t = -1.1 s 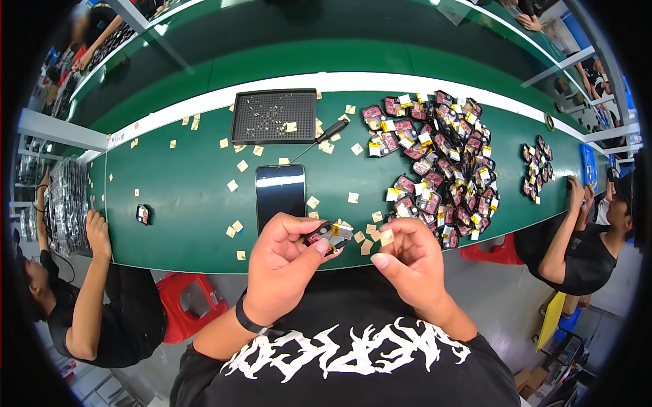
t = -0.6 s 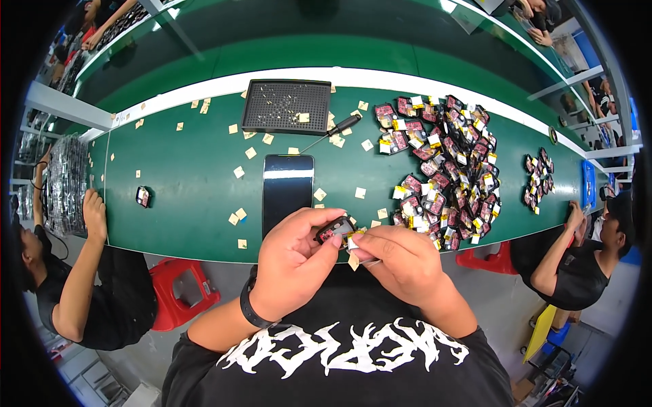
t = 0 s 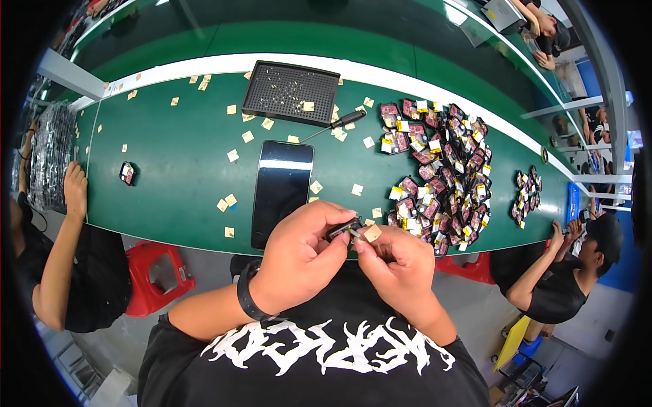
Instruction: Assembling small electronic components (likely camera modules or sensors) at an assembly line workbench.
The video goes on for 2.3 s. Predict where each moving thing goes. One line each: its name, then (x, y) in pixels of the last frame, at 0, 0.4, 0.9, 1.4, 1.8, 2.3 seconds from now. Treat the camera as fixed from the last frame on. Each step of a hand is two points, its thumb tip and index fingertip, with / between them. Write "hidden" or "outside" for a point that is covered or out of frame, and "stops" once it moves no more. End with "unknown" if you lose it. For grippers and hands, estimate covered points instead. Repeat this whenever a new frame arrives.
small black electronic module with battery: (343, 228) (346, 234) (345, 233) (352, 236) (353, 235) (345, 242)
small beige adhesive backing square: (372, 233) (390, 235) (382, 237) (394, 232) (380, 224) (370, 226)
left hand: (340, 237)/(350, 215) (344, 245)/(356, 221) (346, 240)/(351, 218) (345, 248)/(357, 224) (342, 246)/(361, 225) (337, 254)/(353, 232)
right hand: (357, 245)/(360, 233) (367, 253)/(371, 246) (357, 248)/(363, 242) (362, 235)/(382, 222) (358, 243)/(365, 237) (357, 251)/(358, 245)

